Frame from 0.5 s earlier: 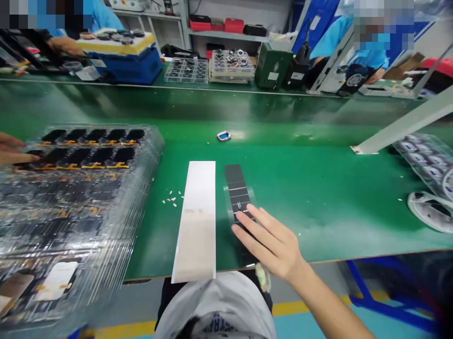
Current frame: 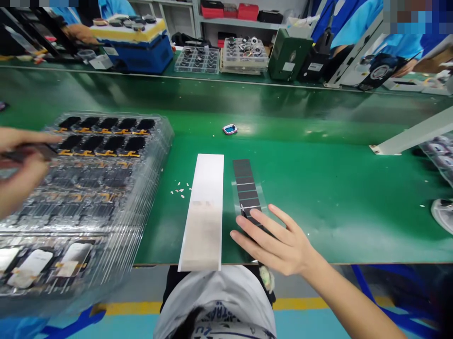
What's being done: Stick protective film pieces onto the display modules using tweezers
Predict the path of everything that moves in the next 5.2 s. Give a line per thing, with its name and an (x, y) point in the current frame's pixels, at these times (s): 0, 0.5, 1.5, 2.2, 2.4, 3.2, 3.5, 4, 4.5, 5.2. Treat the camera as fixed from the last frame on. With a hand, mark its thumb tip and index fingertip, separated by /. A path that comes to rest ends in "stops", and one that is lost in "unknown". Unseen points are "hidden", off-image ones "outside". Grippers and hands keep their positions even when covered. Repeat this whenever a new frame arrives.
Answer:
black tweezers with taped grip: (256, 243) (255, 246) (256, 243) (259, 243) (261, 242) (239, 188) (241, 186) (231, 229) (231, 228) (208, 191)
display module with orange flex cable: hidden hidden hidden (222, 258) (219, 253) (205, 225) (205, 225) (200, 218) (205, 216) (211, 230)
beige protective film piece: hidden hidden hidden hidden hidden (207, 202) (206, 201) (231, 176) (238, 178) (192, 165)
right hand: (249, 242)/(233, 236) (243, 233)/(235, 239) (250, 234)/(236, 235) (256, 235)/(240, 239) (256, 232)/(245, 238) (219, 194)/(225, 193) (223, 190)/(231, 190) (223, 218)/(212, 212) (223, 217)/(214, 207) (199, 188)/(194, 194)

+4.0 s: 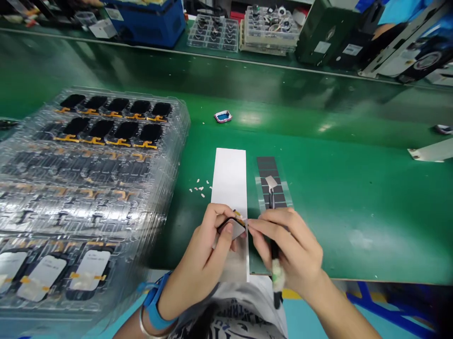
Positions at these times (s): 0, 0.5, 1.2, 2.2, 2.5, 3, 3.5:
black tweezers with taped grip: (275, 247) (271, 243) (238, 195) (275, 220) (276, 220) (276, 226) (277, 227)
display module with orange flex cable: (231, 228) (236, 224) (241, 239) (228, 228) (230, 226) stops
beige protective film piece: (271, 182) (277, 183) (220, 163) (226, 193) (228, 193) (231, 186) (235, 187)
left hand: (233, 223)/(237, 220) (241, 223)/(246, 220) (248, 241)/(255, 243) (231, 226)/(229, 225) (231, 224)/(229, 225) (232, 221)/(230, 222) (236, 220)/(231, 220)
right hand: (259, 230)/(251, 225) (257, 227)/(249, 216) (226, 190)/(222, 197) (240, 222)/(237, 226) (238, 219)/(239, 225) stops

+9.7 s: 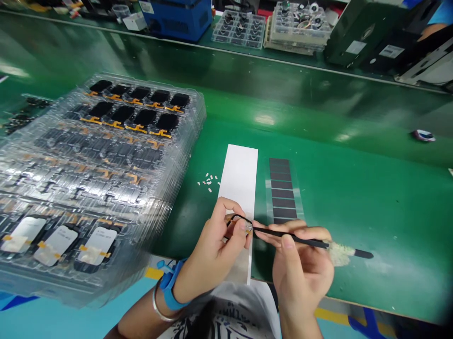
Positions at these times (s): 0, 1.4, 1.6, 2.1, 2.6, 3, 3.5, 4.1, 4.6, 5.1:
black tweezers with taped grip: (311, 242) (368, 262) (367, 260) (400, 268) (429, 314) (409, 317) (402, 310) (406, 321) (404, 322) (402, 313)
display module with orange flex cable: (240, 226) hidden hidden (290, 265) (283, 246) (287, 243) stops
left hand: (243, 218)/(241, 220) (286, 276)/(293, 275) (286, 277)/(296, 275) (296, 267)/(304, 267) (300, 253)/(315, 235) (301, 252)/(313, 219) (300, 250)/(313, 218) (298, 247)/(314, 218) (300, 249)/(313, 218) (296, 245)/(310, 218)
right hand: (285, 235)/(298, 236) (331, 257)/(338, 255) (330, 257)/(338, 254) (365, 259)/(382, 262) (356, 276)/(396, 293) (340, 274)/(384, 297) (339, 270)/(381, 291) (330, 272)/(383, 296) (332, 272)/(375, 294) (335, 273)/(380, 294)

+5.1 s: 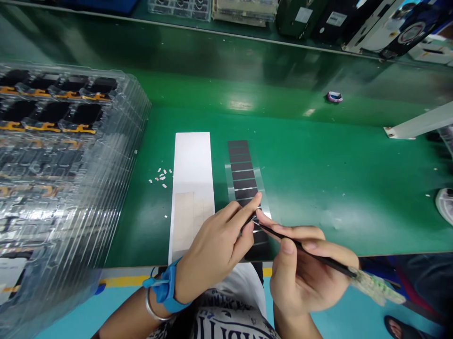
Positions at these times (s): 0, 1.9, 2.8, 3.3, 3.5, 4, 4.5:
black tweezers with taped grip: (327, 261) (268, 287) outside (216, 298) (212, 283) (228, 335) (259, 196)
display module with orange flex cable: (249, 221) outside stops
left hand: (250, 222)/(262, 193) (172, 289)/(193, 273) (237, 226)/(251, 197) (232, 217)/(249, 186) (226, 214)/(245, 185) (230, 224)/(247, 194) (129, 296)/(157, 268)
right hand: (282, 239)/(310, 249) (240, 255)/(226, 266) (210, 275)/(201, 256) (209, 250)/(198, 237) (199, 247)/(192, 231) (206, 270)/(188, 264) (242, 182)/(250, 183)

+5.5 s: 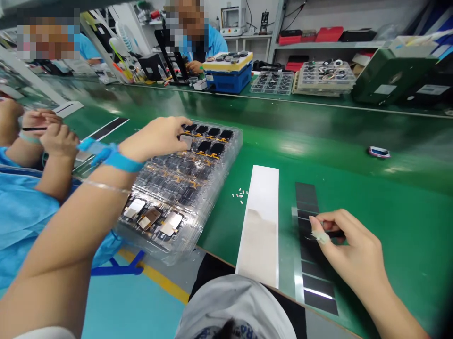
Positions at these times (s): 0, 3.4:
black tweezers with taped grip: (330, 234) (375, 215)
right hand: (312, 221)/(317, 228) (375, 217)/(373, 218)

